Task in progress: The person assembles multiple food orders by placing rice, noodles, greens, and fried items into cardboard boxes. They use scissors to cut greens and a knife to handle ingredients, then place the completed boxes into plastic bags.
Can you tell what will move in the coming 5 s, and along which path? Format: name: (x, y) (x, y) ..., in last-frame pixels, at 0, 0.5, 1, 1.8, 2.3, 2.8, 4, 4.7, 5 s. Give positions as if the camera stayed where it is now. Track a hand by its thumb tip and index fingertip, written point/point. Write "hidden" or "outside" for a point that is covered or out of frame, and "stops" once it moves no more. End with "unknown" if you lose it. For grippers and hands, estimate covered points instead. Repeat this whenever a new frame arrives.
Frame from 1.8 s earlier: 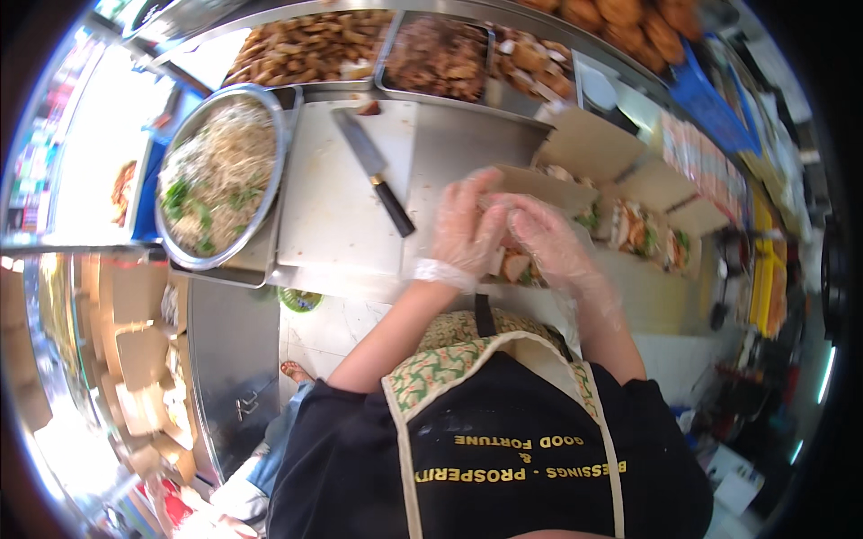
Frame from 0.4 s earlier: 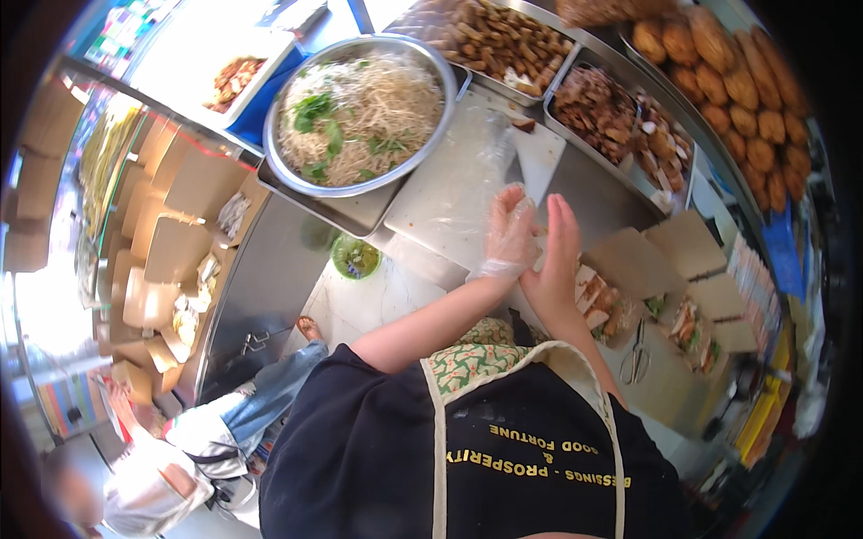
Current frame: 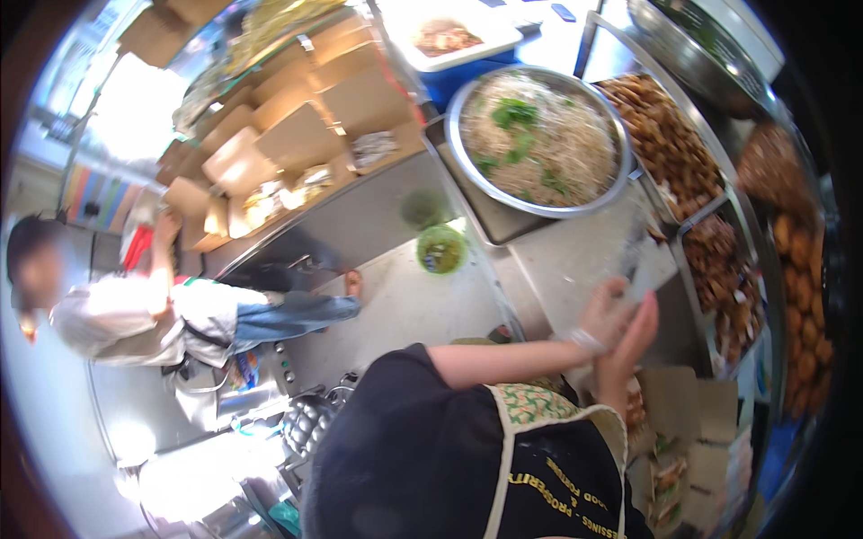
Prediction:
left hand: (624, 303)/(617, 278) (648, 301)/(642, 265) (657, 327)/(652, 297) (619, 406)/(631, 376) (611, 349)/(620, 337) (622, 343)/(634, 333) (621, 334)/(628, 338) (573, 391)/(607, 383) (570, 384)/(605, 379)
right hand: (607, 320)/(651, 292) (646, 269)/(686, 247) (665, 270)/(699, 242) (624, 485)/(633, 474) (629, 438)/(620, 432) (627, 415)/(635, 415) (637, 407)/(641, 405) (583, 410)/(607, 393) (581, 406)/(609, 390)

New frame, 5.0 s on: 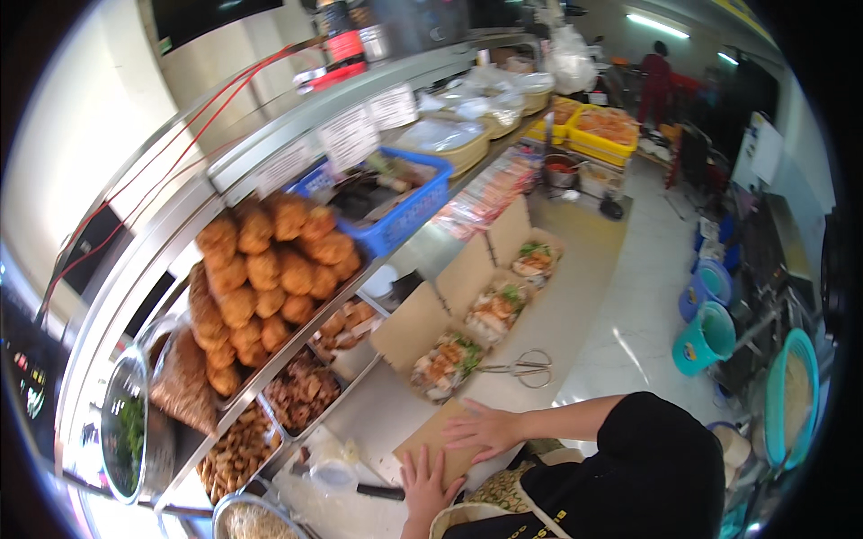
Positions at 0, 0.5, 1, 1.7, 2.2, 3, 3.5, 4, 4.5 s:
left hand: (460, 479)/(441, 453) (455, 475)/(453, 458) (468, 468)/(450, 442) (465, 462)/(451, 439) (440, 452)/(416, 437) (423, 462)/(405, 454) (418, 467)/(398, 449) (454, 403)/(450, 387) (494, 369)/(490, 356)
right hand: (474, 461)/(447, 448) (471, 460)/(449, 450) (492, 452)/(462, 439) (487, 441)/(459, 433) (480, 428)/(462, 409) (471, 412)/(464, 400) (473, 409)/(461, 397) (470, 140)/(464, 126) (433, 105)/(432, 107)

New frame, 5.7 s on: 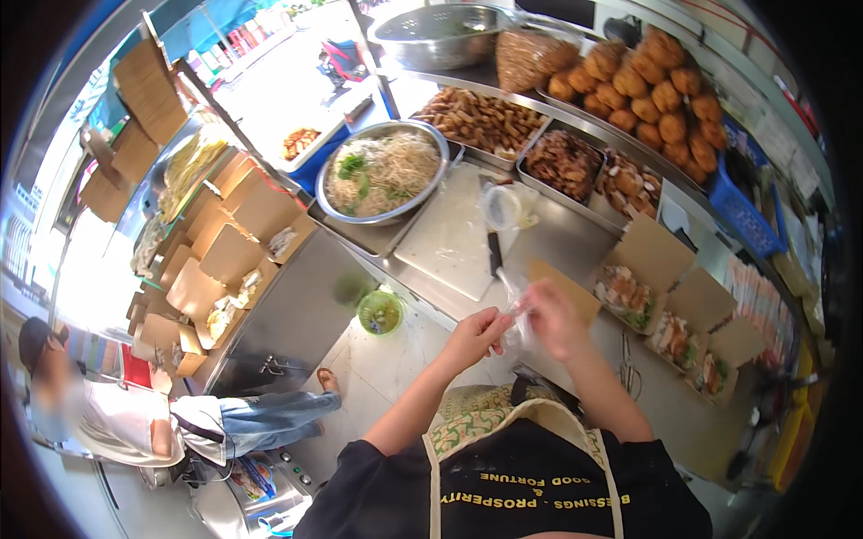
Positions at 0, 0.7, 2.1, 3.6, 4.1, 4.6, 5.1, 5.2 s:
cardboard meal box with sliced pork and toppings: (564, 294) (564, 294) (578, 354) (701, 444) (706, 436) stops
clear plastic bag: (519, 313) (550, 313) (561, 295) (692, 444) (695, 448) (707, 439) stops
left hand: (504, 322)/(499, 332) (508, 309)/(516, 266) (520, 296)/(510, 265) (690, 449)/(703, 441) (605, 277)/(608, 267) (510, 181)/(506, 192) (472, 246)/(463, 235) (490, 256)/(482, 247)
right hand: (535, 288)/(532, 295) (513, 356)/(513, 346) (602, 356)/(605, 347) (707, 465)/(704, 465) (713, 463)/(708, 468) (591, 315)/(585, 300) (485, 275)/(480, 270) (500, 252)/(495, 244)

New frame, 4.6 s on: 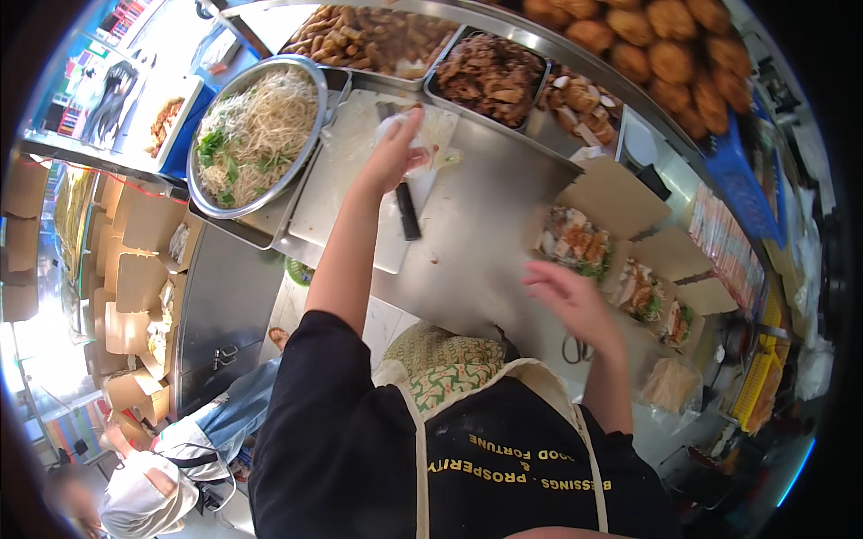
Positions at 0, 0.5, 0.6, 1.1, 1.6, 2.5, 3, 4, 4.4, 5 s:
cardboard box with white rice rolls: (181, 240) (181, 240) (181, 240) (181, 240) (181, 240) (181, 240) (180, 238) (488, 183) (495, 185) (495, 185)
metal scissors: (576, 346) (576, 346) (576, 346) hidden hidden hidden hidden (581, 312) (574, 329) (431, 219)
left hand: (417, 115)/(415, 121) (379, 203)/(365, 192) (401, 218)/(390, 207) (433, 216)/(413, 162) (212, 267)/(211, 242) (208, 249)/(215, 253) (212, 259)/(212, 259) (454, 194)/(448, 197) (361, 181)/(365, 173) (220, 133)/(223, 126)
right hand: (538, 291)/(529, 268) (401, 239)/(394, 229) (414, 209)/(407, 197) (445, 154)/(435, 137) (235, 277)/(220, 258) (207, 223)/(217, 226) (196, 235)/(197, 225) (573, 331)/(585, 310) (568, 351)/(582, 331) (435, 247)/(441, 229)

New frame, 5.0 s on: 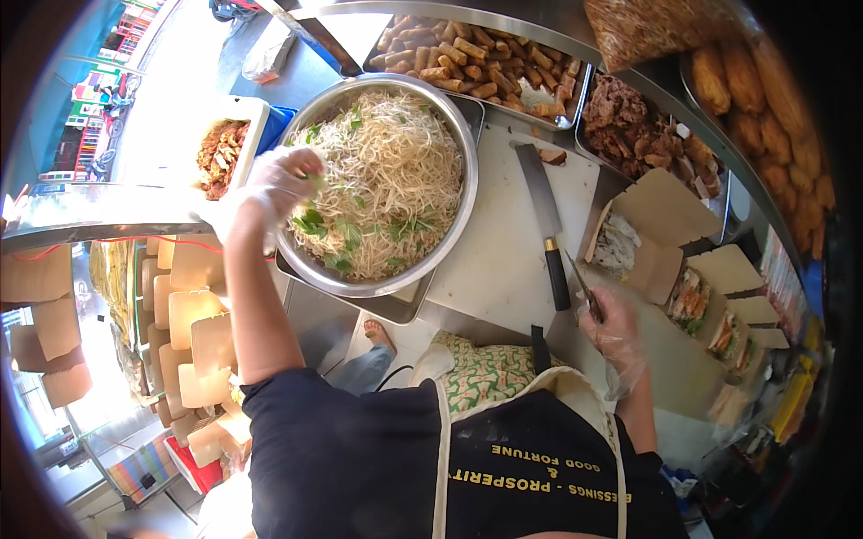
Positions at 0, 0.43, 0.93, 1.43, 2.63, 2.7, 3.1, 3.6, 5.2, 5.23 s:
metal scissors: (588, 296) (566, 305) (572, 299) (565, 316) (639, 322) (640, 319) (638, 321) (589, 333) (578, 285) (578, 285)
handful of bean sprouts and herbs: hidden (315, 144) (336, 167) (294, 154) (644, 252) (643, 252) (640, 259) (654, 266) stops
left hand: (315, 181)/(318, 172) (327, 148)/(326, 134) (339, 183)/(333, 147) (274, 145)/(265, 124) (625, 269)/(646, 223) (623, 262)/(644, 219) (624, 248)/(638, 224) (630, 270)/(659, 256) (666, 112)/(660, 102) (666, 114)/(662, 104)
right hand: (583, 316)/(585, 295) (569, 327)/(572, 309) (573, 322)/(576, 308) (572, 338)/(573, 323) (656, 326)/(625, 329) (660, 312)/(621, 322) (660, 313)/(624, 317) (587, 356)/(586, 346) (643, 334)/(644, 321) (642, 335)/(643, 322)

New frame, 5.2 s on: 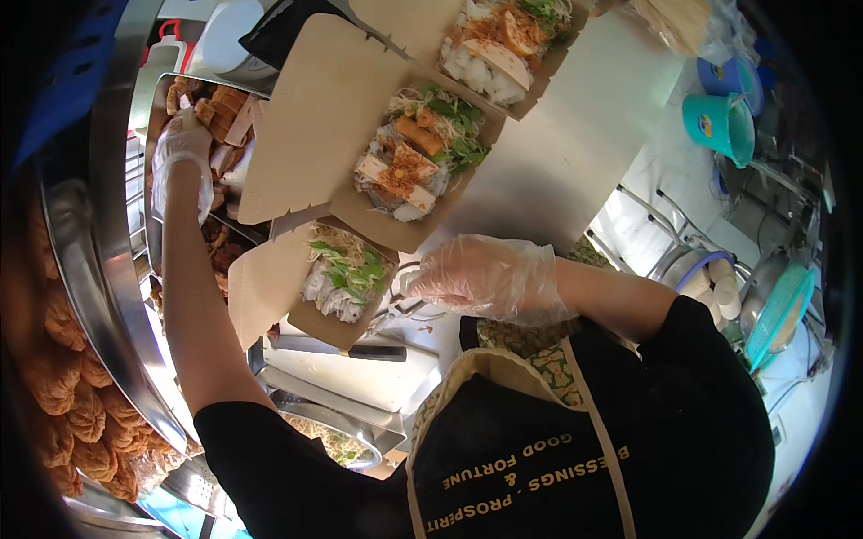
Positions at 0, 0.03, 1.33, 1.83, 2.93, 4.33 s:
metal scissors: (395, 305) (395, 305) (395, 305) (404, 292) (448, 280) (262, 320)
left hand: (197, 119)/(190, 122) (197, 121)/(191, 121) (341, 289)/(330, 279) (236, 318)/(235, 320) (280, 325)/(278, 321) (215, 338)/(207, 317)
right hand: (438, 299)/(420, 294) (440, 300)/(421, 295) (339, 281)/(318, 259) (417, 312)/(388, 303) (456, 308)/(443, 294) (237, 362)/(279, 348)

